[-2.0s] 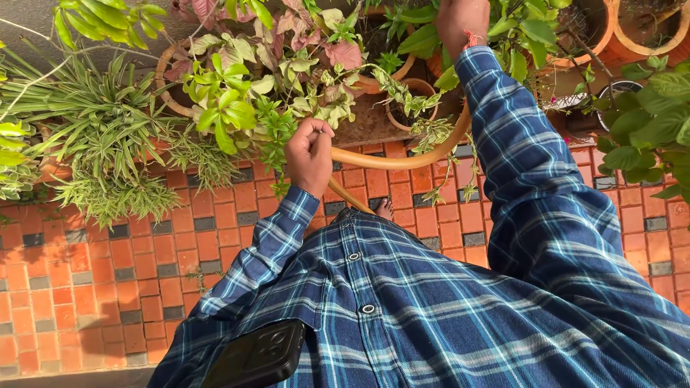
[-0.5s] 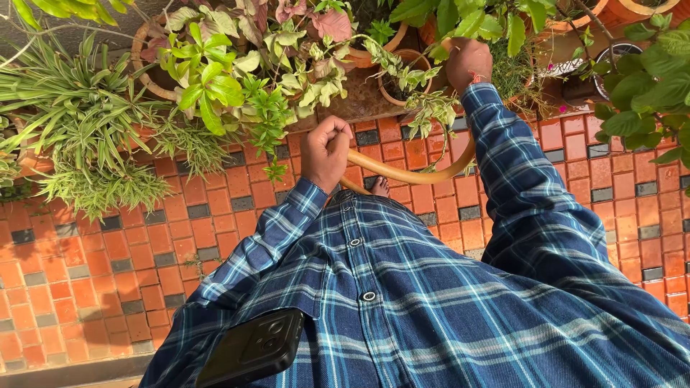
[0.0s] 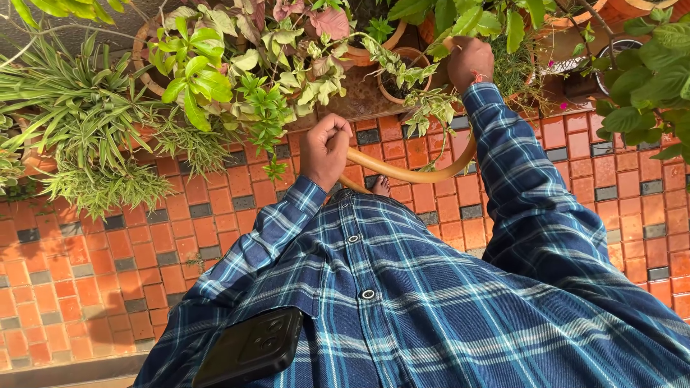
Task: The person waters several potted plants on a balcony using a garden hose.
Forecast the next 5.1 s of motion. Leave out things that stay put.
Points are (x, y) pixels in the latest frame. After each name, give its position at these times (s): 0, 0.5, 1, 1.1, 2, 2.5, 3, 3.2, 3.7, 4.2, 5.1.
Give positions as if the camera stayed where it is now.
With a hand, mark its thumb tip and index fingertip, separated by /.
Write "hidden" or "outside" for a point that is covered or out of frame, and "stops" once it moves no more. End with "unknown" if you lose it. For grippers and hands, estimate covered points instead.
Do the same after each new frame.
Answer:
orange garden hose: (423, 178) (429, 179) (433, 176) (427, 177) (423, 175) (398, 160) (391, 150) stops
left hand: (342, 131)/(347, 136) (344, 131)/(347, 136) (340, 128)/(342, 134) (338, 131)/(341, 136) (330, 135)/(335, 140) (318, 139)/(322, 146) (306, 146)/(313, 152) (308, 146)/(315, 153) stops
right hand: (453, 45)/(454, 39) (456, 48)/(459, 42) (463, 53)/(463, 43) (461, 53)/(461, 42) (453, 43)/(454, 30) (353, 21)/(353, 9) (326, 19)/(323, 13) (321, 15)/(321, 8) (320, 4)/outside stops

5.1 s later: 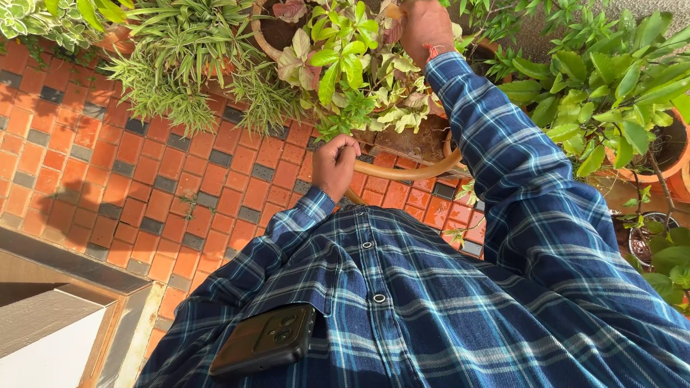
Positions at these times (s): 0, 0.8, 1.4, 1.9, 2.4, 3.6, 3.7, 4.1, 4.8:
orange garden hose: (423, 174) (425, 173) (423, 174) (424, 205) (346, 190) (409, 177) (412, 178) (414, 192) (390, 197)
left hand: (351, 146)/(358, 156) (352, 146)/(357, 155) (350, 145)/(355, 154) (337, 154)/(339, 162) (218, 172)/(226, 175) (289, 162)/(296, 171) (294, 164)/(301, 173) (302, 168)/(308, 178) (291, 171)/(296, 180)
right hand: (404, 16)/(403, 10) (405, 12)/(406, 3) (410, 10)/outside (440, 61)/(442, 69) (357, 24)/(353, 24) (460, 9)/(470, 4) (459, 5)/(471, 4) (477, 8)/(483, 6) (459, 51)/(455, 54)

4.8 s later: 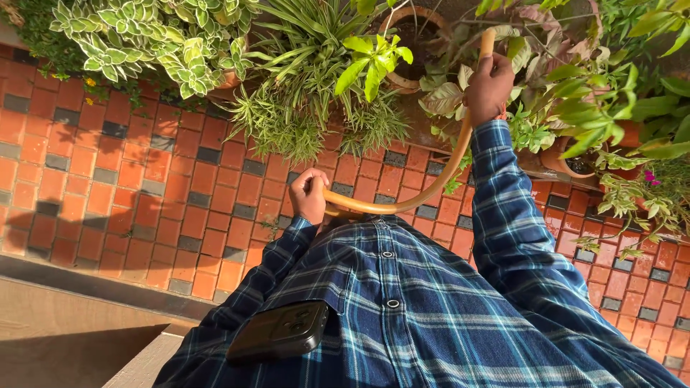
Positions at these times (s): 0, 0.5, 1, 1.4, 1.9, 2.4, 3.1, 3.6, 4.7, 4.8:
orange garden hose: (418, 200) (397, 190) (404, 210) (411, 197) (393, 172) (417, 206) (416, 204) (446, 204) (417, 205) (416, 203)
left hand: (319, 176)/(325, 184) (296, 178)/(301, 186) (297, 175)/(304, 182) (297, 148)/(301, 150) (274, 99)/(285, 102) (334, 153)/(343, 159) (337, 138)/(343, 144) (374, 144)/(378, 152) (335, 151)/(338, 160) (330, 153)/(333, 163)
right hand: (490, 52)/(485, 54) (448, 48)/(442, 54) (444, 84)/(437, 96) (493, 92)/(483, 102) (502, 93)/(488, 94) (512, 99)/(498, 102) (501, 106)/(490, 112) (551, 98)/(534, 109) (446, 70)/(446, 80) (437, 69)/(442, 73)

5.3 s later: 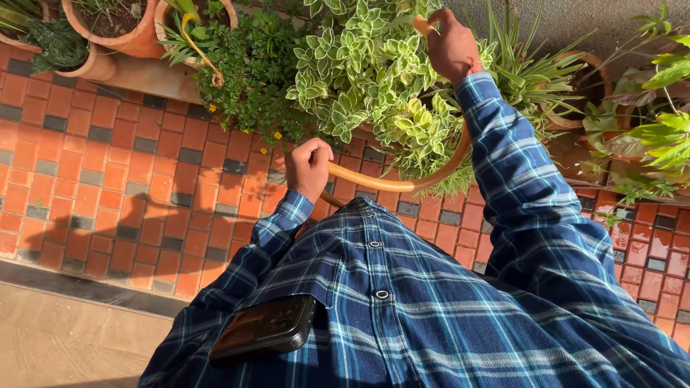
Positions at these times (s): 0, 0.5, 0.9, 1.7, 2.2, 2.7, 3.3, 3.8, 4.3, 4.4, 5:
orange garden hose: (416, 185) (420, 190) (428, 191) (419, 166) (432, 178) (436, 202) (402, 196) (413, 203) (414, 189) (403, 187) (401, 155)
left hand: (323, 146)/(327, 157) (327, 143)/(331, 154) (339, 142)/(342, 153) (327, 144)/(334, 152) (343, 142)/(348, 152) (353, 153)/(354, 166) (310, 179)/(315, 190) (321, 177)/(324, 191) (299, 157)/(307, 165) (290, 149)/(298, 157) (273, 101)/(280, 107)
right hand: (432, 31)/(434, 18) (429, 51)/(429, 42) (458, 53)/(456, 48) (418, 13)/(415, 6) (454, 32)/(451, 27) (415, 67)/(410, 64) (366, 49)/(363, 45) (401, 58)/(398, 54) (426, 48)/(421, 39) (430, 47)/(425, 37) (493, 56)/(495, 51)

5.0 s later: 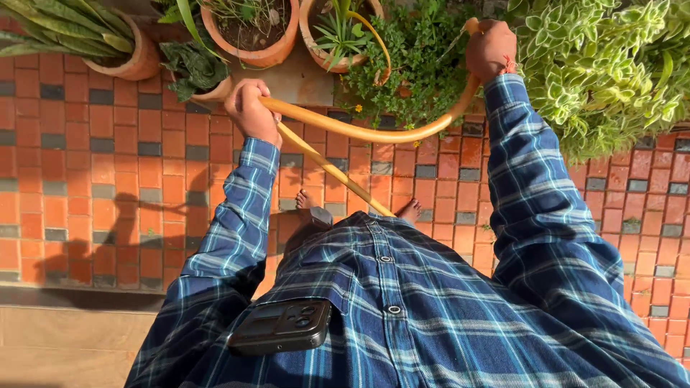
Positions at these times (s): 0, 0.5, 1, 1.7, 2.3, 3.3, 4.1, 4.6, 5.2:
orange garden hose: (388, 137) (411, 121) (441, 172) (446, 177) (449, 195) (424, 173) (426, 176) (420, 176) (407, 161)
left hand: (253, 88)/(260, 93) (275, 34)/(285, 48) (355, 114)/(363, 126) (359, 121)/(366, 131) (373, 120)/(376, 132) (340, 121)/(345, 132) (340, 121)/(345, 133) (332, 123)/(337, 135) (318, 128)/(323, 141)
right hand: (477, 30)/(478, 24) (521, 42)/(521, 38) (538, 66)/(544, 56) (524, 76)/(530, 66) (509, 91)/(512, 81) (480, 47)/(481, 35) (470, 47)/(471, 38) (443, 41)/(442, 29) outside

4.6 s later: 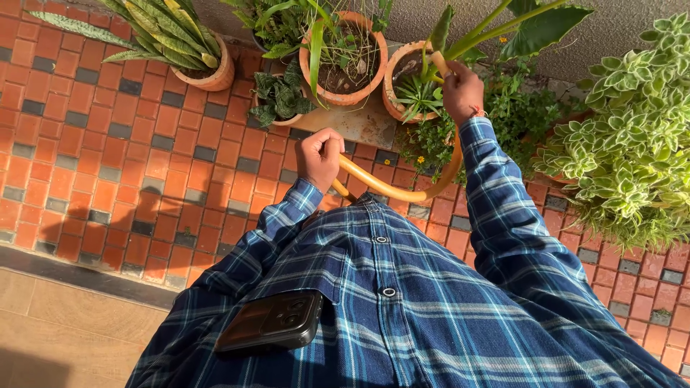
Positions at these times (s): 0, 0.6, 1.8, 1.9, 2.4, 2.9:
orange garden hose: (418, 196) (405, 180) (408, 183) (407, 183) (395, 169) (382, 155)
left hand: (335, 137)/(339, 150) (322, 142)/(326, 154) (325, 144)/(329, 157) (326, 143)/(329, 158) (327, 148)/(330, 162) (312, 157)/(316, 171)
right hand: (450, 71)/(450, 60) (418, 30)/(413, 14) (408, 26)/(403, 11) (410, 25)/(405, 7) outside outside

